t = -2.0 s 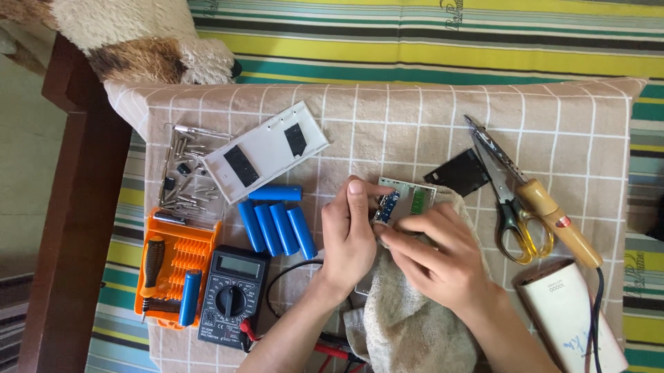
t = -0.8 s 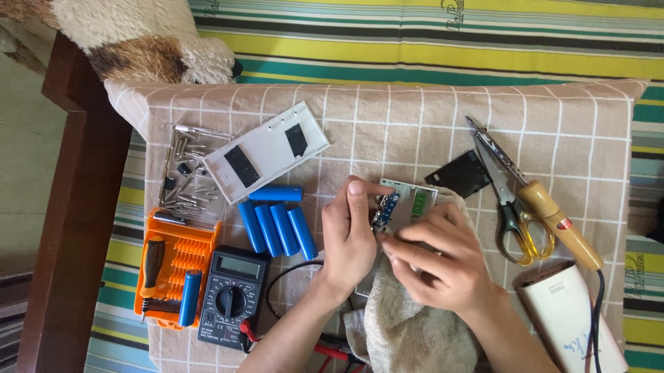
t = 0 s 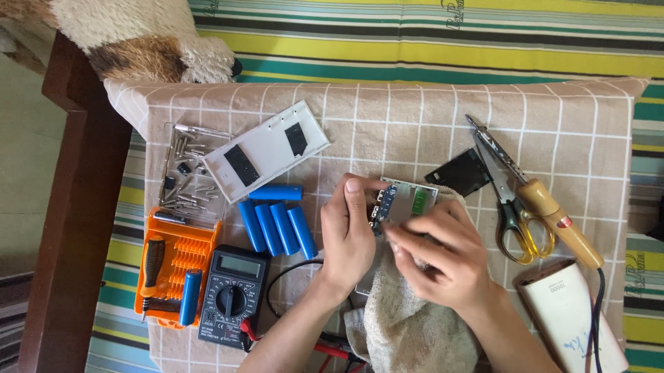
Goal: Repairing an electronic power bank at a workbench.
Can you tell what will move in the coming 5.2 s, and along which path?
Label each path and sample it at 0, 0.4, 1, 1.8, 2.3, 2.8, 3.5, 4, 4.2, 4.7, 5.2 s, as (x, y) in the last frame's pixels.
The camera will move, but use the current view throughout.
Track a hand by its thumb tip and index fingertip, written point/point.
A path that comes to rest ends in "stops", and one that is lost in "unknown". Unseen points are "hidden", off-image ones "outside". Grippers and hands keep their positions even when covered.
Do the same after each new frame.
small blue circuit board: (383, 207) (392, 201) (390, 199) (388, 200) (388, 199) (385, 199) (392, 200) (395, 199) (410, 197) (407, 190) (398, 186)
left hand: (356, 182)/(386, 187) (379, 191)/(390, 181) (379, 191)/(389, 182) (376, 190)/(387, 181) (377, 189)/(387, 180) (372, 188)/(385, 178) (381, 189)/(392, 180) (381, 189)/(389, 167) (395, 194)/(408, 183) (398, 197)/(401, 194) (394, 197)/(394, 185)
right hand: (392, 241)/(386, 236) (399, 236)/(393, 230) (397, 240)/(391, 231) (400, 237)/(393, 225) (402, 232)/(397, 218) (396, 245)/(391, 234) (406, 226)/(406, 214) (400, 236)/(397, 223) (404, 233)/(402, 216) (413, 224)/(418, 212) (407, 223)/(411, 212)

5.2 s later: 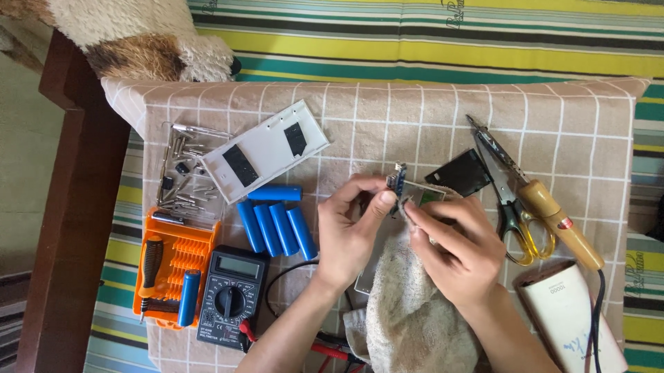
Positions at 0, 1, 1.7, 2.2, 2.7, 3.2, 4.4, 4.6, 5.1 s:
small blue circuit board: (397, 186) (392, 184) (392, 185) (396, 185) (389, 184) (412, 194) (408, 189) (409, 186) (416, 189)
left hand: (393, 197)/(393, 186) (393, 194)/(391, 184) (389, 192)/(389, 184) (393, 194)/(393, 186) (387, 193)/(387, 184) (410, 207)/(407, 196) (405, 201)/(400, 192) (408, 207)/(407, 190) (402, 211)/(410, 185)
right hand: (406, 223)/(410, 213) (402, 231)/(402, 217) (402, 230)/(400, 216) (406, 224)/(404, 206) (402, 226)/(403, 212) (418, 220)/(425, 205) (409, 226)/(410, 212) (414, 222)/(415, 205) (420, 215)/(421, 200)

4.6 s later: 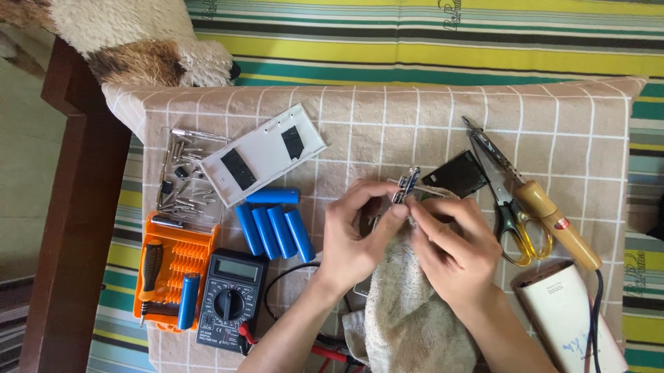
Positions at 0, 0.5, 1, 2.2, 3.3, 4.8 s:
left hand: (406, 209)/(404, 192) (400, 212)/(408, 186) (398, 214)/(407, 185) (394, 201)/(409, 182) stops
right hand: (412, 223)/(412, 206) (418, 216)/(419, 202) (417, 216)/(412, 202) (433, 207)/(412, 196) (433, 210)/(417, 198) (443, 200)/(433, 183)

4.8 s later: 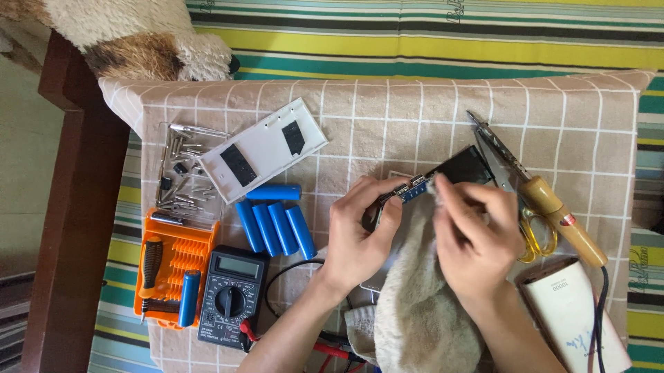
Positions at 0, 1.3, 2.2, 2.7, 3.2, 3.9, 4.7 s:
right hand: (446, 199)/(436, 181) (460, 189)/(462, 174) (451, 195)/(457, 179) (442, 205)/(432, 189) (440, 199)/(438, 180) (441, 201)/(436, 184) (436, 203)/(431, 183)

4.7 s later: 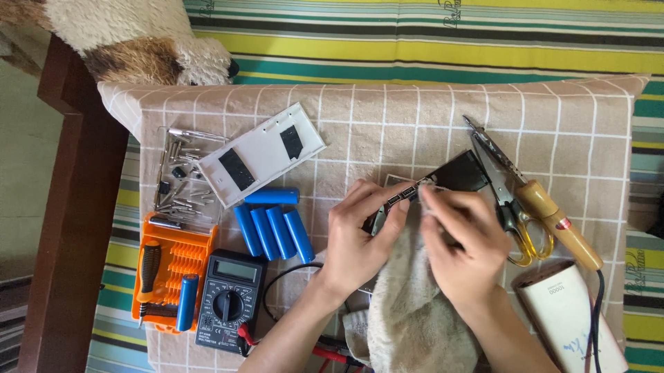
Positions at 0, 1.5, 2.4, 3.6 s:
small blue circuit board: (407, 194) (409, 188) (415, 183) (423, 192)
right hand: (433, 205)/(428, 187) (427, 207)/(412, 193) (412, 219)/(409, 200) (424, 211)/(419, 197)

